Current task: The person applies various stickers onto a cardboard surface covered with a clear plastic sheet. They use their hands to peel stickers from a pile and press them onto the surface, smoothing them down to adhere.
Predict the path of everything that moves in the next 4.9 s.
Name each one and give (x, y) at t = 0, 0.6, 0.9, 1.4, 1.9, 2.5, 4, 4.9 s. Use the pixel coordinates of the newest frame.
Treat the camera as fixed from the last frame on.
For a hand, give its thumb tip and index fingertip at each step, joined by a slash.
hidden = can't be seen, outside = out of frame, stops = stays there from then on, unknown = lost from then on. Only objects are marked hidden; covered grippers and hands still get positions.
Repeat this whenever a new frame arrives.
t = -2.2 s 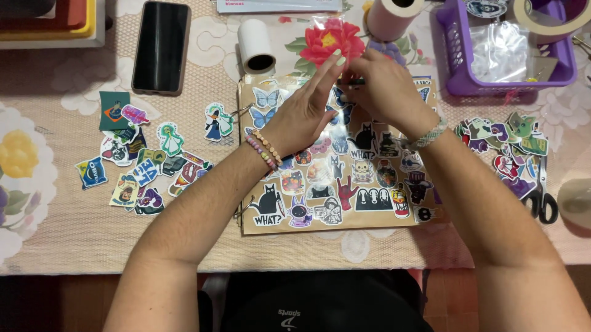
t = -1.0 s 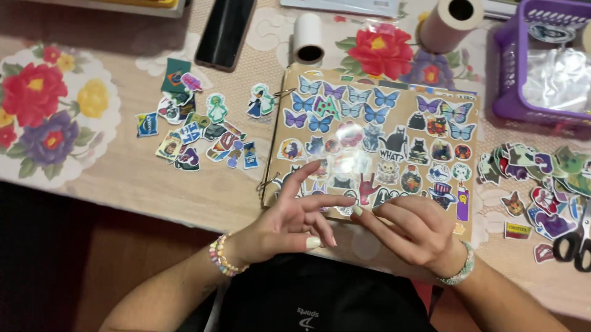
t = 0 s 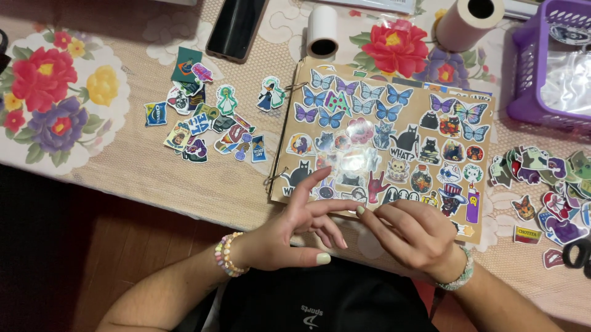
orange cat head sticker: (524, 208) (524, 208) (524, 208) (524, 208) (524, 208) (516, 208) (408, 208) (398, 214)
left hand: (327, 258)/(328, 171) (310, 158)/(292, 96) (352, 133)/(356, 75) (344, 102)/(348, 85) (387, 112)/(418, 54) (408, 210)/(422, 193) (409, 280)/(407, 236) (374, 224)/(387, 211)
right hand: (374, 222)/(364, 210) (421, 256)/(428, 243) (460, 275)/(462, 259) outside (570, 226)/outside (533, 216)/(559, 195) (421, 222)/(423, 215) (413, 214)/(409, 209)

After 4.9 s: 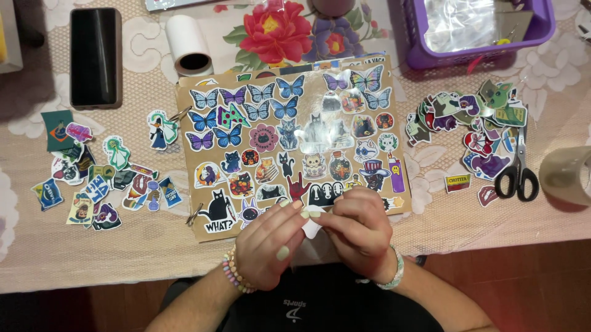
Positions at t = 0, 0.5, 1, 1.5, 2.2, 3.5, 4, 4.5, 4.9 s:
orange cat head sticker: (312, 221) (307, 203) (315, 84) stops
left hand: (292, 240)/(304, 220) (300, 212)/(291, 201) (274, 161)/(216, 97) (280, 164)/(226, 100) (230, 177)/(261, 118) (276, 221)/(290, 141) (303, 218)/(323, 246) (315, 251)/(329, 234) (329, 216)/(331, 170)
right hand: (323, 220)/(318, 216) (326, 225)/(317, 208) (321, 79)/(334, 65) (321, 79)/(332, 68) (324, 89)/(307, 79) (352, 163)/(354, 156) (350, 197)/(348, 203) (350, 208)/(349, 212) (353, 213)/(350, 210)

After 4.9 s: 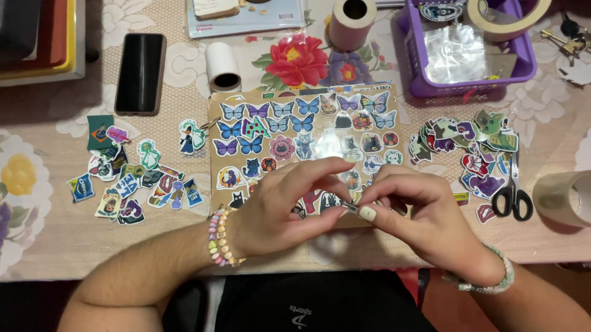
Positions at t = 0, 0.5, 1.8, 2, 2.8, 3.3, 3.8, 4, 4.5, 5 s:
left hand: (343, 210)/(347, 167) (342, 205)/(351, 146) (345, 220)/(347, 206) (341, 211)/(347, 205) (360, 229)/(366, 219) (248, 198)/(252, 187) (185, 183)/(186, 169) (213, 164)/(216, 143) (267, 169)/(244, 106) (268, 171)/(244, 110)
right hand: (363, 209)/(360, 208) (363, 214)/(360, 205) (347, 220)/(347, 215) (348, 213)/(344, 211) (386, 226)/(380, 218) (433, 186)/(450, 164) (301, 185)/(280, 144) (288, 169)/(275, 129) (279, 158)/(270, 117) (279, 149)/(269, 120)

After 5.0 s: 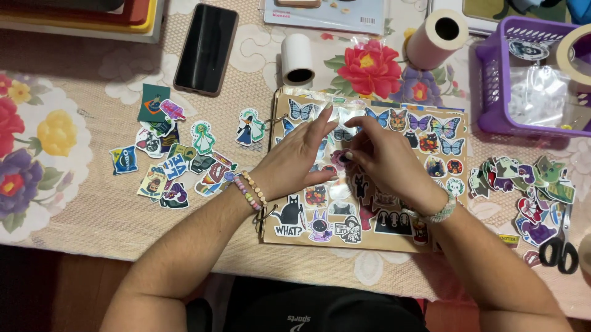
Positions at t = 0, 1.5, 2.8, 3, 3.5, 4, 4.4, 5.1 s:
left hand: (335, 176)/(330, 109) (341, 180)/(338, 162) (361, 183)/(377, 112) (362, 186)/(376, 108) (359, 185)/(375, 108) (357, 181)/(369, 107) (350, 177)/(366, 110) (359, 191)/(363, 157)

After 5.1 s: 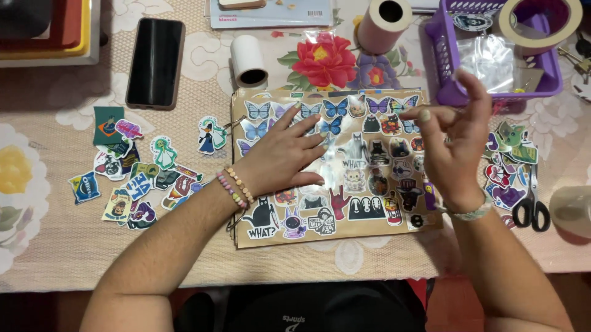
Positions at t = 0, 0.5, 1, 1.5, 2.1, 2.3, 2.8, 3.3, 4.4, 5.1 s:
left hand: (324, 183)/(323, 148) (338, 184)/(345, 111) (356, 184)/(360, 103) (353, 182)/(357, 102) (344, 177)/(346, 106) (339, 184)/(344, 131) (342, 194)/(343, 141) (358, 185)/(361, 140) (373, 178)/(386, 115) (373, 177)/(383, 118)
right hand: (411, 116)/(442, 76) (365, 155)/(373, 96) (364, 142)/(365, 98) (369, 143)/(376, 99) (358, 123)/(372, 75) (355, 124)/(367, 75) (355, 124)/(365, 76) (411, 134)/(446, 83) (386, 153)/(395, 107) (383, 149)/(384, 103)

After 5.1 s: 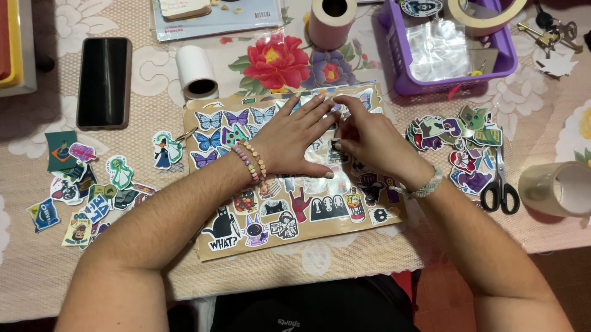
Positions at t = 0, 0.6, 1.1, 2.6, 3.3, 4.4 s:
left hand: (333, 176)/(338, 115) (334, 176)/(335, 104) (332, 177)/(330, 96) (352, 171)/(360, 113) (352, 170)/(359, 112) (377, 164)/(384, 98)
right hand: (340, 147)/(334, 101) (340, 142)/(342, 97) (337, 134)/(337, 91) (368, 142)/(369, 102) (362, 138)/(367, 97) (379, 145)/(396, 98)

